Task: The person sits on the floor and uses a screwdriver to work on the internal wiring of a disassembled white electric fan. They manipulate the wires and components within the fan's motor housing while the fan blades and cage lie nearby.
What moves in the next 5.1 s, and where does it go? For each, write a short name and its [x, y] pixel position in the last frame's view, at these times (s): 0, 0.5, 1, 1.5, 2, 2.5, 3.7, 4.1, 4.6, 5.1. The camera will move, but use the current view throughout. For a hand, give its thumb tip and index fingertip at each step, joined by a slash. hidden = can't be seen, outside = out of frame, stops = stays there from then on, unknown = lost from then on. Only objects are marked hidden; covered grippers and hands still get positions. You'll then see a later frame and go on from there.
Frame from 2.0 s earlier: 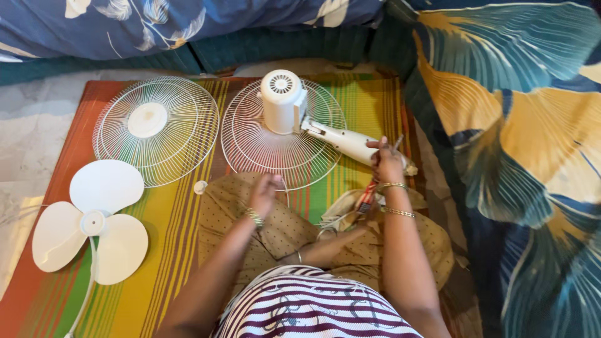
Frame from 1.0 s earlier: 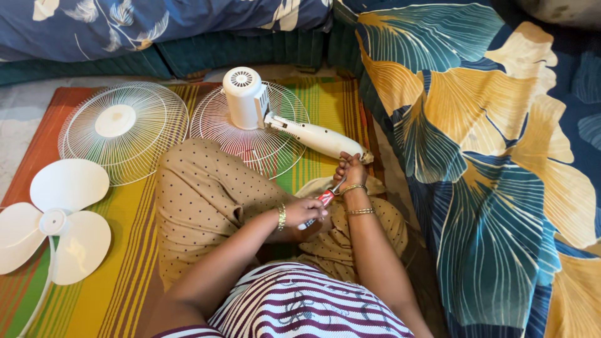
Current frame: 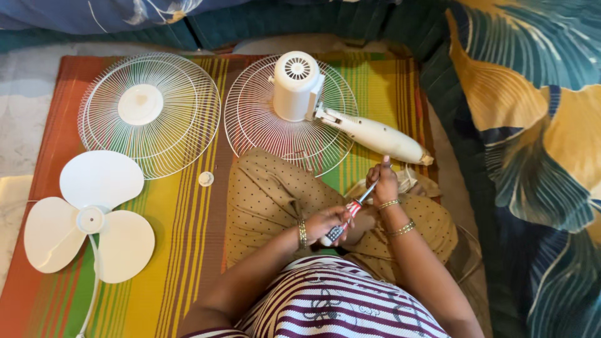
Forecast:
red and white flag-pattern screwdriver: [352, 208] [338, 200] [390, 166] [385, 155] [379, 153] [384, 147] [365, 161] [363, 160] [363, 158] [368, 164]
left hand: [346, 216]/[349, 221] [338, 188]/[347, 193] [338, 157]/[337, 162] [348, 145]/[345, 147] [348, 136]/[345, 137] [349, 151]/[345, 148] [346, 163]/[350, 160] [345, 161]/[349, 158] [344, 163]/[348, 160] [359, 170]/[359, 166]
right hand: [389, 157]/[378, 178] [344, 189]/[339, 169] [384, 151]/[390, 150] [378, 146]/[384, 144] [371, 146]/[379, 141] [369, 141]/[379, 136] [349, 159]/[357, 148] [348, 160]/[356, 147] [349, 156]/[357, 146] [367, 153]/[365, 151]

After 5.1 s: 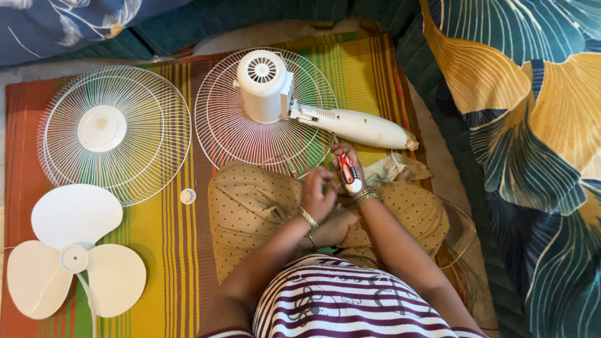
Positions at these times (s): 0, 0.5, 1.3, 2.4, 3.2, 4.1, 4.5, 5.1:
left hand: [334, 178]/[333, 175] [365, 208]/[367, 200] [333, 177]/[341, 174] [332, 176]/[342, 167] [335, 174]/[346, 171] [336, 174]/[348, 178] [334, 179]/[342, 176] [329, 176]/[351, 179]
right hand: [342, 153]/[339, 150] [334, 178]/[341, 159] [335, 186]/[356, 185] [342, 189]/[363, 193] [336, 197]/[355, 181] [340, 204]/[341, 183] [336, 191]/[360, 176] [342, 183]/[345, 197]

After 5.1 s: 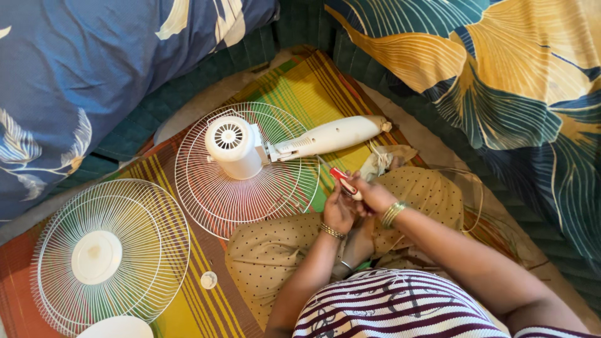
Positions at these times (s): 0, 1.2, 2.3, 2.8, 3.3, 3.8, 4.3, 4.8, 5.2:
red and white flag-pattern screwdriver: [339, 177] [340, 184] [340, 201] [355, 204] [357, 227] [357, 225] [344, 233] [337, 236] [340, 227]
left hand: [335, 182]/[355, 176] [338, 179]/[347, 184] [338, 205]/[340, 199] [347, 209]/[348, 204] [309, 162]/[303, 128] [311, 159]/[308, 142] [307, 167]/[306, 151] [303, 167]/[311, 144] [305, 164]/[313, 143]
right hand: [349, 184]/[358, 195] [351, 207]/[364, 193] [351, 220]/[353, 230] [360, 232]/[360, 227] [373, 256]/[360, 245] [373, 253]/[358, 244] [365, 259]/[348, 244] [357, 261]/[345, 251] [359, 252]/[344, 244]

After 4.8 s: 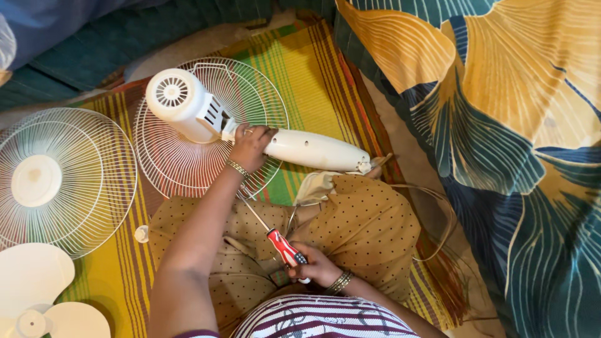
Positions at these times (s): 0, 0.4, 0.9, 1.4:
red and white flag-pattern screwdriver: [278, 241] [282, 233] [291, 227] [314, 226]
left hand: [264, 154]/[276, 131] [266, 152]/[277, 131] [267, 153]/[275, 125] [124, 256]/[115, 254]
right hand: [291, 274]/[284, 258] [293, 267]/[283, 252] [300, 263]/[290, 245] [321, 257]/[313, 240]

